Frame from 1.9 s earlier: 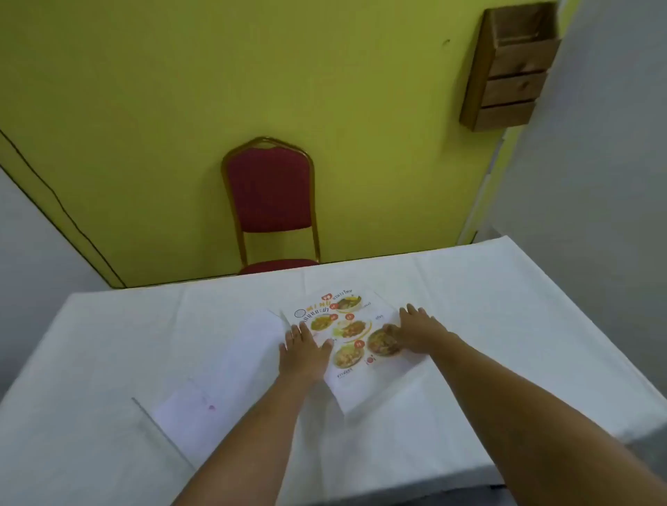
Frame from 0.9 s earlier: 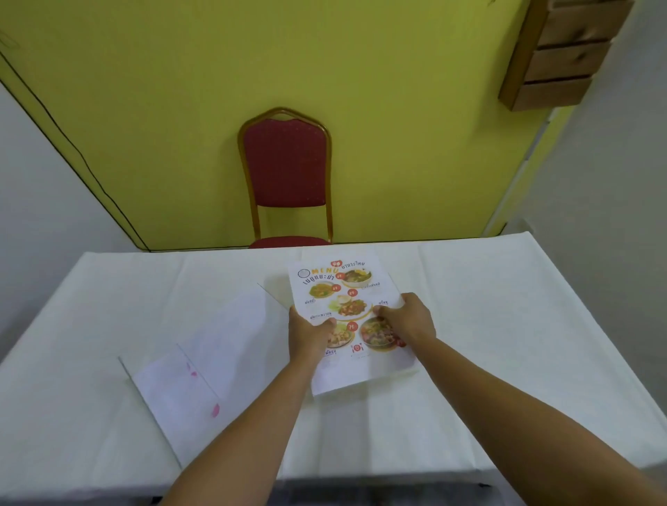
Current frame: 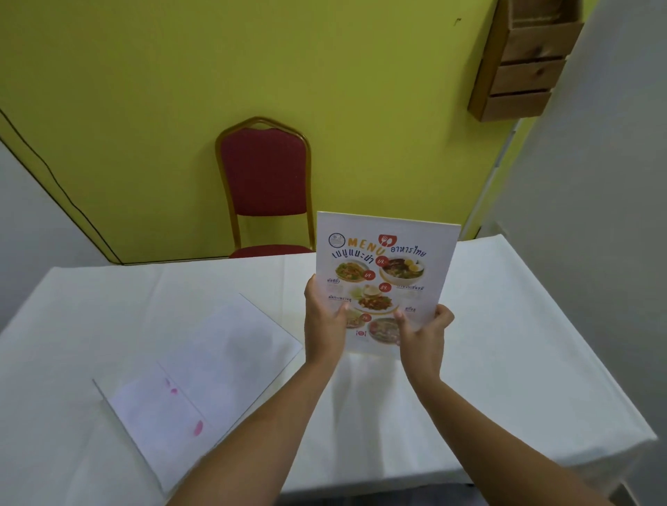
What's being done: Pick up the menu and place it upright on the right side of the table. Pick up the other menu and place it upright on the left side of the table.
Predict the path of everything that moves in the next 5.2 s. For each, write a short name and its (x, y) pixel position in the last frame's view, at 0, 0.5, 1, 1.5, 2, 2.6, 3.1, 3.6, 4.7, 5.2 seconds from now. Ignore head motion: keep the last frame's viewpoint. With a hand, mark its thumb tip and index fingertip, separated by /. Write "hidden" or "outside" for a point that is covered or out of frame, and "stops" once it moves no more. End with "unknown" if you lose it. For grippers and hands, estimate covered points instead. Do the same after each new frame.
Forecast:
Thai food menu in acrylic stand: (377, 292) (375, 292) (356, 300) stops
Chinese food menu in acrylic stand: (200, 384) (200, 384) (200, 384) (200, 384) (184, 376) (178, 339) (189, 302) (119, 321) (39, 379) (14, 393)
left hand: (346, 303)/(320, 274) (343, 311)/(317, 277) (290, 333)/(275, 299) (201, 346)/(177, 326) (198, 332)/(171, 335) (172, 300)/(161, 321) (191, 277)/(188, 284) (158, 225)/(113, 190) outside outside
right hand: (400, 311)/(427, 306) (400, 314)/(426, 307) (340, 355)/(386, 338) (204, 404)/(256, 376) (200, 403)/(259, 378) (224, 347)/(267, 309) (249, 313)/(263, 266) (188, 326)/(186, 278) (89, 342)/(142, 309) (81, 356)/(137, 329)

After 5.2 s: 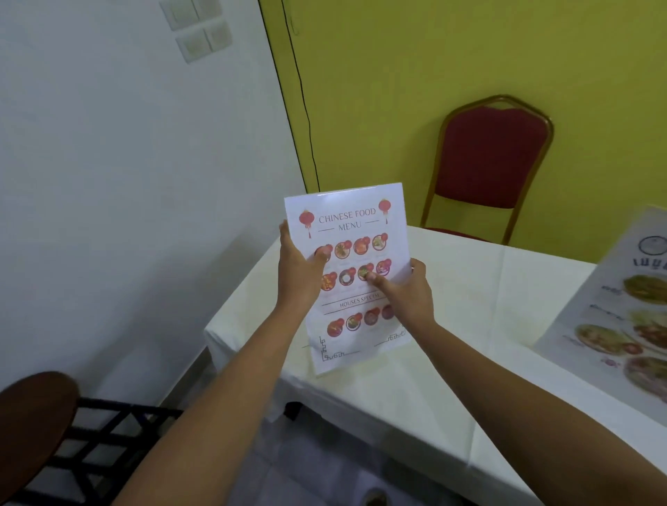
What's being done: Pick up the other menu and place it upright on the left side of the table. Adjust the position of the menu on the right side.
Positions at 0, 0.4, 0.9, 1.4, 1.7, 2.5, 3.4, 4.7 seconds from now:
Chinese food menu in acrylic stand: (354, 279) (408, 268) (420, 280) (420, 285) (395, 249) (322, 188) (328, 190) (327, 203)
left hand: (326, 248)/(299, 223) (378, 244)/(359, 221) (395, 269)/(360, 245) (400, 308)/(371, 283) (378, 275)/(350, 257) (305, 205)/(291, 199) (312, 217)/(296, 208) (531, 344)/(506, 295)
right hand: (367, 270)/(399, 266) (439, 273)/(469, 271) (452, 293)/(478, 290) (442, 320)/(472, 303) (421, 281)/(444, 263) (342, 210)/(359, 200) (341, 211)/(366, 201) (609, 396)/outside

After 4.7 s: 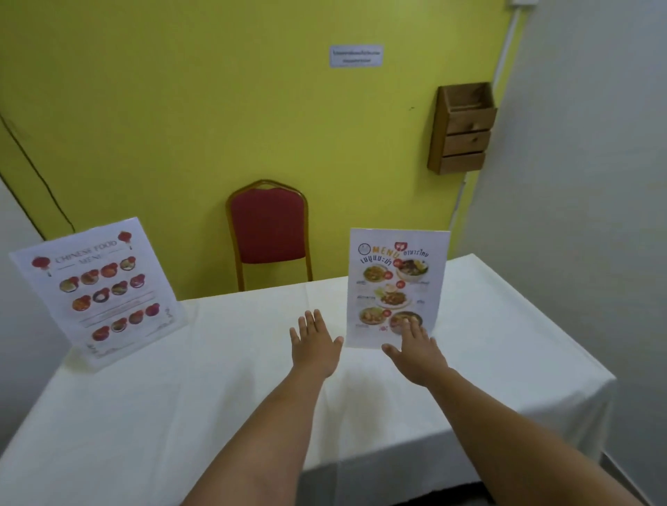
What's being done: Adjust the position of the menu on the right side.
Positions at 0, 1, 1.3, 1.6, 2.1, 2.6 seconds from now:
Thai food menu in acrylic stand: (394, 292) (401, 284) (431, 261) (473, 249) (486, 238) (486, 242)
left hand: (337, 334)/(312, 309) (384, 290)/(366, 280) (413, 265)/(397, 255) (451, 250)/(437, 245) (465, 238)/(452, 234) (461, 244)/(447, 238)
right hand: (385, 342)/(407, 318) (419, 298)/(438, 294) (449, 278)/(466, 278) (495, 264)/(507, 266) (507, 253)/(516, 257) (508, 259)/(517, 261)

